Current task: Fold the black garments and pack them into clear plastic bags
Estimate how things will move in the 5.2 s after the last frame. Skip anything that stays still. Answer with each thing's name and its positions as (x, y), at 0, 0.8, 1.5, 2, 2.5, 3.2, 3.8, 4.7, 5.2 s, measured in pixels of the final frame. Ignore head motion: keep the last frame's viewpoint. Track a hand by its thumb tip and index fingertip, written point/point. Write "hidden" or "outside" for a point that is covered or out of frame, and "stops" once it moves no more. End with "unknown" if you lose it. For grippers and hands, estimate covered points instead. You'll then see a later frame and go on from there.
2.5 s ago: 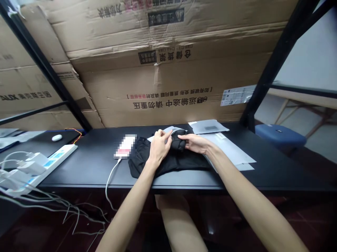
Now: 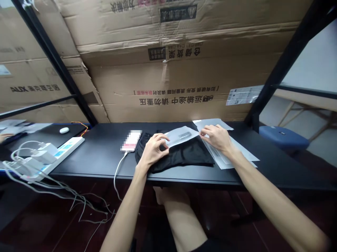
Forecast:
frosted clear plastic bag: (181, 136) (173, 136) (205, 113) (206, 121) (202, 122) stops
black garment: (178, 155) (178, 155) (178, 155) (178, 155) (178, 155) (178, 155) (177, 145) (176, 144) (177, 147)
left hand: (167, 148)/(167, 150) (165, 148)/(166, 138) (169, 149)/(170, 140) (171, 148)/(172, 140) (168, 150)/(170, 141) (167, 138)/(169, 133) (161, 134)/(166, 131) (160, 132)/(164, 130) (159, 141)/(165, 140)
right hand: (201, 135)/(203, 138) (185, 138)/(174, 133) (217, 120)/(206, 108) (211, 127)/(210, 117) (205, 127)/(207, 118) (194, 128)/(194, 120) (190, 134)/(187, 129) (190, 132)/(188, 131) (196, 140)/(195, 142)

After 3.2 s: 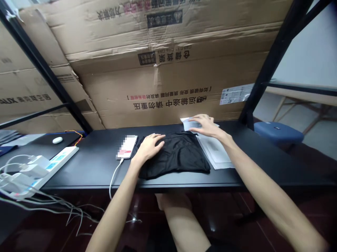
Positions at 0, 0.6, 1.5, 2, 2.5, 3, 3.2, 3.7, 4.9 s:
left hand: (163, 142)/(165, 136) (157, 138)/(162, 135) (156, 137)/(160, 134) (155, 145)/(161, 144) (156, 144)/(160, 146) (159, 144)/(163, 142) (160, 144)/(163, 143) (160, 144)/(164, 143) (180, 141)/(180, 136)
right hand: (190, 130)/(190, 122) (186, 136)/(183, 131) (186, 135)/(184, 134) (192, 142)/(191, 144) (194, 137)/(189, 140) (202, 145)/(187, 140) (200, 144)/(189, 140) (199, 146)/(189, 140) (194, 136)/(190, 136)

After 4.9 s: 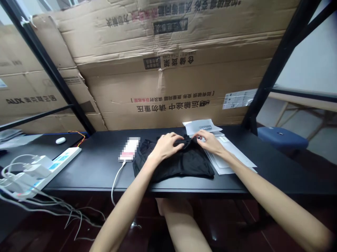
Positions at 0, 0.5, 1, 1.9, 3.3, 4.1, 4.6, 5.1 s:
black garment: (179, 159) (183, 159) (182, 159) (177, 158) (172, 148) (176, 148) (176, 148) (168, 145)
left hand: (183, 144)/(184, 140) (187, 144)/(191, 140) (186, 144)/(192, 138) (162, 152)/(166, 150) (148, 136)/(149, 138) (148, 155)/(147, 148) (146, 151)/(145, 146) (167, 152)/(170, 144)
right hand: (198, 140)/(193, 140) (197, 145)/(191, 139) (195, 142)/(193, 141) (192, 151)/(194, 151) (198, 136)/(200, 138) (153, 158)/(161, 142) (152, 159)/(162, 146) (169, 155)/(172, 143)

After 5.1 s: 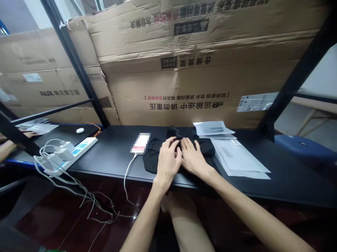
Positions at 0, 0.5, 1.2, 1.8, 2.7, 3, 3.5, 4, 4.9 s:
black garment: (179, 142) (187, 147) (187, 146) (192, 147) (189, 151) (187, 149) (185, 155) (185, 155) (181, 153)
frosted clear plastic bag: (237, 156) (237, 156) (237, 156) (237, 156) (237, 153) (228, 153) (196, 146) (178, 125) (172, 138)
left hand: (178, 148)/(181, 141) (181, 156)/(187, 156) (174, 145)/(171, 144) (188, 153)/(190, 140) (198, 160)/(192, 144) (197, 155)/(191, 143) (193, 142)/(195, 138) (174, 134)/(180, 129) (177, 144)/(180, 141)
right hand: (178, 152)/(181, 141) (193, 158)/(196, 145) (194, 158)/(198, 146) (195, 160)/(193, 150) (224, 152)/(226, 155) (231, 152)/(230, 154) (203, 147)/(202, 148) (195, 160)/(191, 158) (181, 146)/(182, 147)

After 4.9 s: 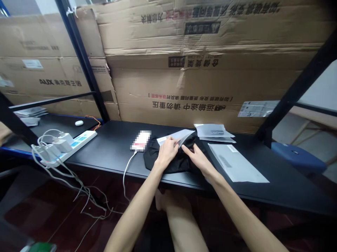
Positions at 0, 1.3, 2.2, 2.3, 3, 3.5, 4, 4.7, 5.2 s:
black garment: (185, 152) (194, 143) (194, 144) (195, 143) (193, 141) (192, 140) (190, 141) hidden hidden
frosted clear plastic bag: (177, 137) (170, 137) (181, 129) (180, 130) (180, 134) (184, 134) (182, 140) stops
left hand: (178, 143)/(181, 141) (176, 143)/(177, 147) (183, 140)/(184, 134) (183, 140)/(184, 134) (184, 140)/(186, 132) (189, 148)/(193, 141) (175, 156)/(178, 152) (174, 153)/(176, 153) (175, 153)/(176, 153)
right hand: (183, 145)/(183, 147) (192, 139)/(192, 138) stops

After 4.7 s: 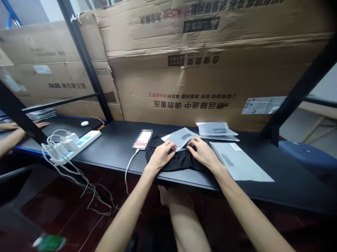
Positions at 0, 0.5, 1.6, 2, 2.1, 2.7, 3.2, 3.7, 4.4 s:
frosted clear plastic bag: (181, 138) (180, 138) (181, 140) (182, 140) (183, 140) (185, 129) (219, 119) (216, 124) (219, 124)
left hand: (174, 151)/(177, 151) (175, 151)/(176, 151) (170, 152)/(172, 153) (171, 151)/(171, 151) (171, 152)/(171, 151) (168, 146)/(170, 138) (174, 153)/(178, 148) (174, 155)/(178, 150) (170, 137)/(177, 136)
right hand: (188, 146)/(187, 147) (181, 151)/(181, 150) (202, 139)/(204, 142) (203, 141)/(202, 140) (199, 143)/(195, 138) (196, 133)/(188, 127) (227, 124)/(220, 115) (218, 129)/(214, 120) (199, 141)/(197, 141)

